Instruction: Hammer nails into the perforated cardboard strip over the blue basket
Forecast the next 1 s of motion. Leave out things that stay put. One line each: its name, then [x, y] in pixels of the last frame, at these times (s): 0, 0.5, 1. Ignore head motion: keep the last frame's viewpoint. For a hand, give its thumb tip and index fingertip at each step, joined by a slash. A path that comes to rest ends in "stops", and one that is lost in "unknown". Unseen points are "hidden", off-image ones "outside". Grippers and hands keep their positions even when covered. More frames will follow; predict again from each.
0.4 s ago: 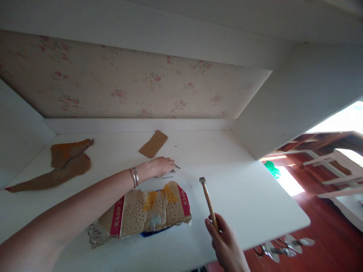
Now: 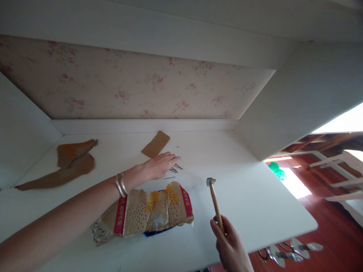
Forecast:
left hand: [168, 164]/[178, 165] [175, 194]/[176, 195] [177, 196]/[178, 200]

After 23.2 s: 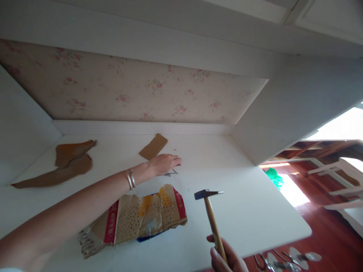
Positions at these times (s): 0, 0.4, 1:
small metal nail: [180, 165] [168, 190] [171, 194]
left hand: [177, 166]/[177, 168] [168, 187]/[169, 192] [170, 194]/[172, 194]

